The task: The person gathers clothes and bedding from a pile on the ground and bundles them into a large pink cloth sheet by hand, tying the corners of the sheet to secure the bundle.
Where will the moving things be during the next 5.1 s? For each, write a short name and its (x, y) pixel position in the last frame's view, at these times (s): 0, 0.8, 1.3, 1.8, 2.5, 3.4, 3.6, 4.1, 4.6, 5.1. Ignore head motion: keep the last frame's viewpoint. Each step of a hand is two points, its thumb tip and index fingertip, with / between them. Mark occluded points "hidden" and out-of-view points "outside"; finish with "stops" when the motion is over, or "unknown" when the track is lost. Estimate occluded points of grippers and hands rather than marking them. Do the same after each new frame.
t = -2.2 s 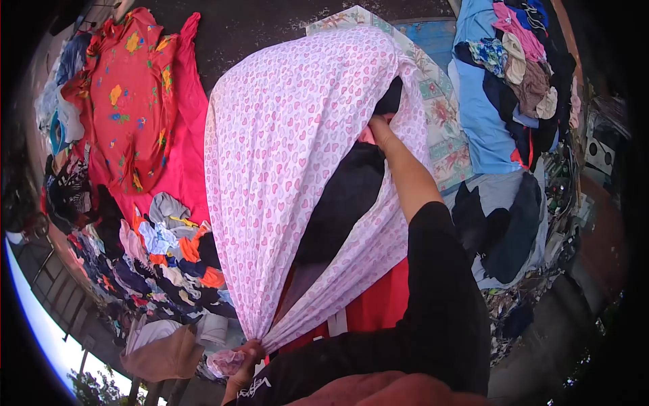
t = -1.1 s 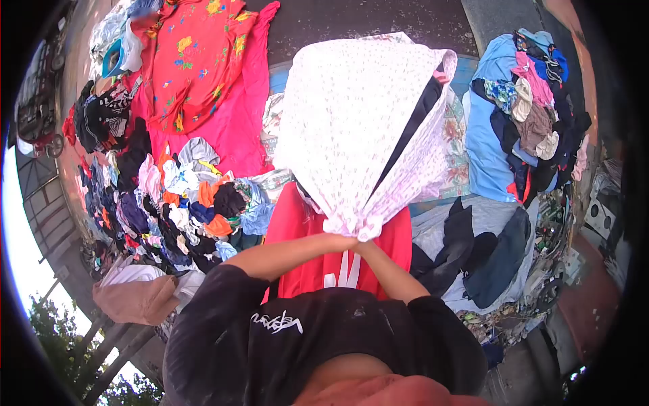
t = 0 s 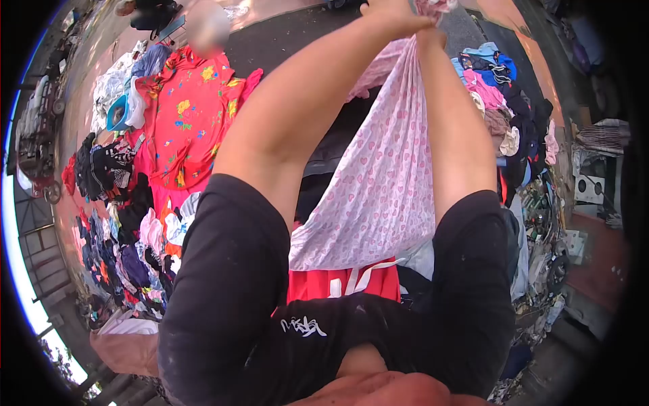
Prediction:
pink heart-print sheet bundle of clothes: (360, 178) (323, 156) (331, 152) (334, 151) (322, 158) (308, 159) (312, 156) (363, 158) (373, 157) (332, 183)
salmon pink garment: hidden hidden hidden hidden hidden hidden (362, 103) (412, 105) (419, 106) (399, 122)
left hand: (431, 24)/(405, 12) (312, 213)/(289, 208) (320, 190)/(311, 186) (296, 207)/(290, 201) (347, 226)/(344, 222) (269, 288)/(266, 288) (276, 246)/(267, 239) (369, 175)/(370, 154) (372, 154)/(372, 171) (259, 267)/(255, 284)
right hand: (421, 22)/(421, 27) (371, 143)/(371, 150) (359, 191)/(358, 190) (350, 191)/(348, 188) (359, 144)/(360, 155) (374, 141)/(371, 153) (355, 151)/(356, 159) (352, 166)/(362, 153) (385, 157)/(391, 139) (393, 199)/(395, 191)

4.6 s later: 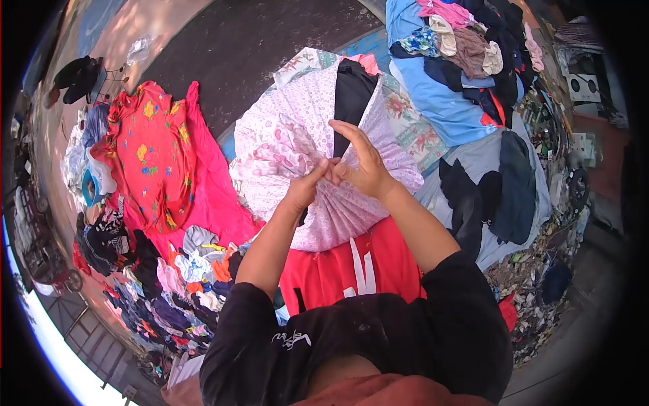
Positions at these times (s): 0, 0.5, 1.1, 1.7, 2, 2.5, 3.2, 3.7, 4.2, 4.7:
pink heart-print sheet bundle of clothes: (327, 157) (298, 194) (290, 197) (282, 201) (315, 177) (322, 169) (327, 151) (319, 151) (359, 197) (274, 187)
salmon pink garment: (365, 64) (356, 88) (342, 119) (295, 135) (372, 175) (408, 141) (422, 189) (413, 147) (464, 164) (430, 146)
left hand: (323, 156)/(331, 177) (255, 315)/(260, 329) (245, 305)/(250, 318) (179, 305)/(191, 313) (227, 259)/(234, 269) (245, 263)/(252, 274) (305, 240)/(309, 236) (289, 220)/(286, 202) (411, 293)/(424, 273) (381, 140)/(370, 118)
right hand: (335, 167)/(337, 133) (378, 180)/(378, 169) (355, 150)/(364, 148) (447, 189)/(450, 185) (447, 169)/(452, 167) (366, 146)/(365, 140) (419, 178)/(424, 177) (373, 198)/(378, 163) (374, 255)/(401, 196) (356, 161)/(356, 147)

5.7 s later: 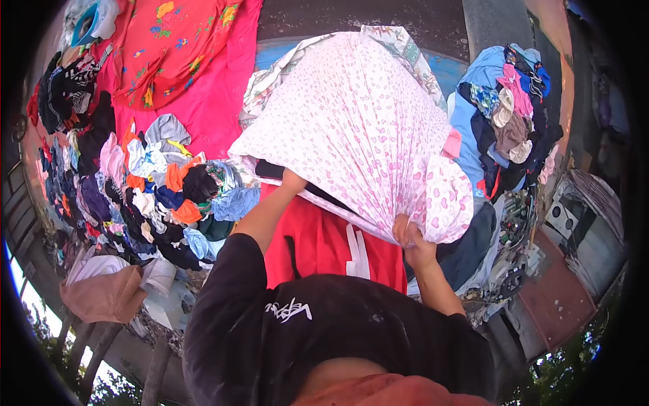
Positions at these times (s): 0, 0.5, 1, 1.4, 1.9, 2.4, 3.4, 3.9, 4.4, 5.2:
pink heart-print sheet bundle of clothes: (350, 132) (387, 116) (389, 146) (414, 192) (416, 188) (428, 167) (393, 135) (371, 127) (365, 121) (356, 114)
salmon pink garment: (452, 142) (458, 119) (477, 159) (496, 201) (496, 201) (453, 141) stops
left hand: (313, 168)/(310, 155) (360, 133)/(357, 123) (346, 189)/(337, 164) (400, 230)/(420, 210) (226, 174)/(228, 155) (435, 152)/(431, 161) (357, 187)/(355, 178) (335, 173)/(360, 183) (348, 187)/(362, 197) (343, 159)/(339, 166)
right hand: (414, 223)/(411, 241) (411, 200)/(408, 205) (383, 203)/(394, 189) (405, 221)/(405, 213) (404, 228)/(408, 217) (411, 238)/(417, 228) (423, 214)/(431, 195) (347, 157)/(341, 152) (343, 175)/(328, 177) (427, 123)/(425, 117)

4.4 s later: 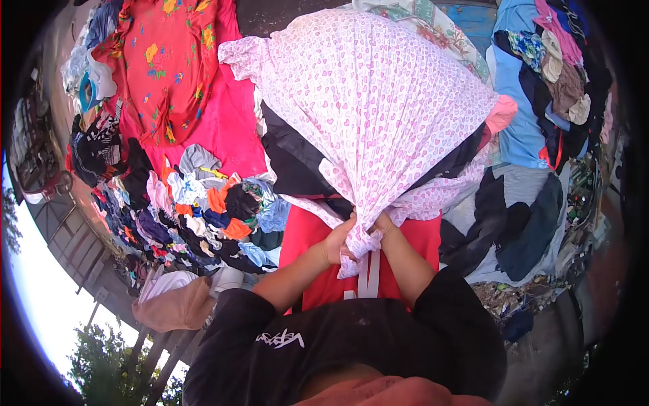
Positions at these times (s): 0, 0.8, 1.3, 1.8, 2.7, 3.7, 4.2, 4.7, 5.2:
pink heart-print sheet bundle of clothes: (373, 122) (366, 110) (353, 111) (370, 145) (380, 121) (484, 241) (387, 152) (366, 133) (369, 119)
left hand: (360, 215)/(376, 227) (354, 177)/(352, 185) (317, 203)/(318, 211) (360, 205)/(352, 180) (340, 161)/(337, 132) (460, 294)/(441, 303) (427, 210)/(421, 219) (370, 192)/(380, 175) (373, 168)/(375, 160)
right hand: (360, 194)/(344, 197) (463, 98)/(458, 91) (456, 95)/(451, 94) (486, 187)/(461, 205) (370, 160)/(371, 159) (529, 240)/(520, 262) (499, 146)/(492, 154) (476, 112)/(472, 114) (475, 97)/(478, 110)

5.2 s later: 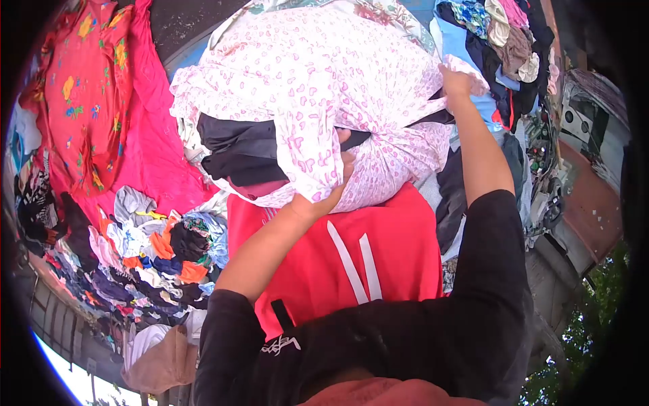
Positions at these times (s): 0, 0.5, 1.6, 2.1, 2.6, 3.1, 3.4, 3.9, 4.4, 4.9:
pink heart-print sheet bundle of clothes: (324, 107) (348, 106) (355, 99) (366, 101) (396, 111) (413, 118) (386, 119) (444, 113) (529, 112) (512, 84)
salmon pink garment: (460, 81) (460, 81) (460, 81) (460, 81) (473, 82) (477, 85) (470, 85) (471, 131) (444, 129) hidden
left hand: (353, 167)/(353, 156) (406, 140)/(388, 130) (364, 138)/(355, 143) (381, 155)/(363, 143) (351, 87)/(346, 67) (463, 92)/(463, 67) (463, 83)/(459, 62) (455, 134)/(458, 132) (439, 161)/(433, 154) (466, 109)/(451, 105)
right hand: (439, 66)/(443, 80) (376, 143)/(366, 129) (383, 138)/(385, 135) (395, 183)/(406, 181) (445, 174)/(437, 176) (440, 165)/(422, 165) (441, 160)/(433, 155) (502, 155)/(495, 149) (605, 209)/(597, 204) (551, 34)/(547, 33)

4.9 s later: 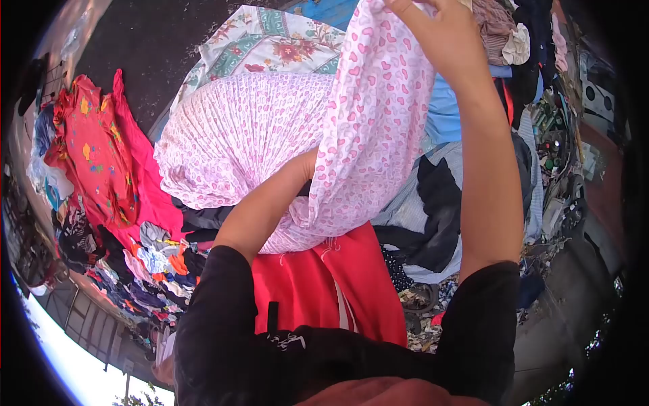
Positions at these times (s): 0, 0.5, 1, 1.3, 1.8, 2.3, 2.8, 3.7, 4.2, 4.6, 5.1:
pink heart-print sheet bundle of clothes: (289, 162) (275, 170) (338, 149) (323, 152) (360, 151) (354, 148) (329, 146) (219, 164) (191, 184) (207, 172) (219, 175)
left hand: (354, 154)/(357, 143) (327, 139)/(330, 122) (372, 235)/(384, 229) (406, 63)/(393, 29) (390, 189)/(382, 182) (395, 125)/(390, 119) (398, 141)/(401, 122) (343, 153)/(345, 139) (133, 164)/(133, 160) (172, 180)/(171, 178) (163, 196)/(166, 197)
right hand: outside (333, 120)/(338, 59) (380, 153)/(369, 144) (539, 125)/(530, 123) (539, 154)/(532, 151) (516, 125)/(509, 126) (500, 135)/(504, 141) (212, 255)/(225, 243) (228, 188)/(235, 190) (227, 169)/(226, 167) (227, 172)/(225, 167)

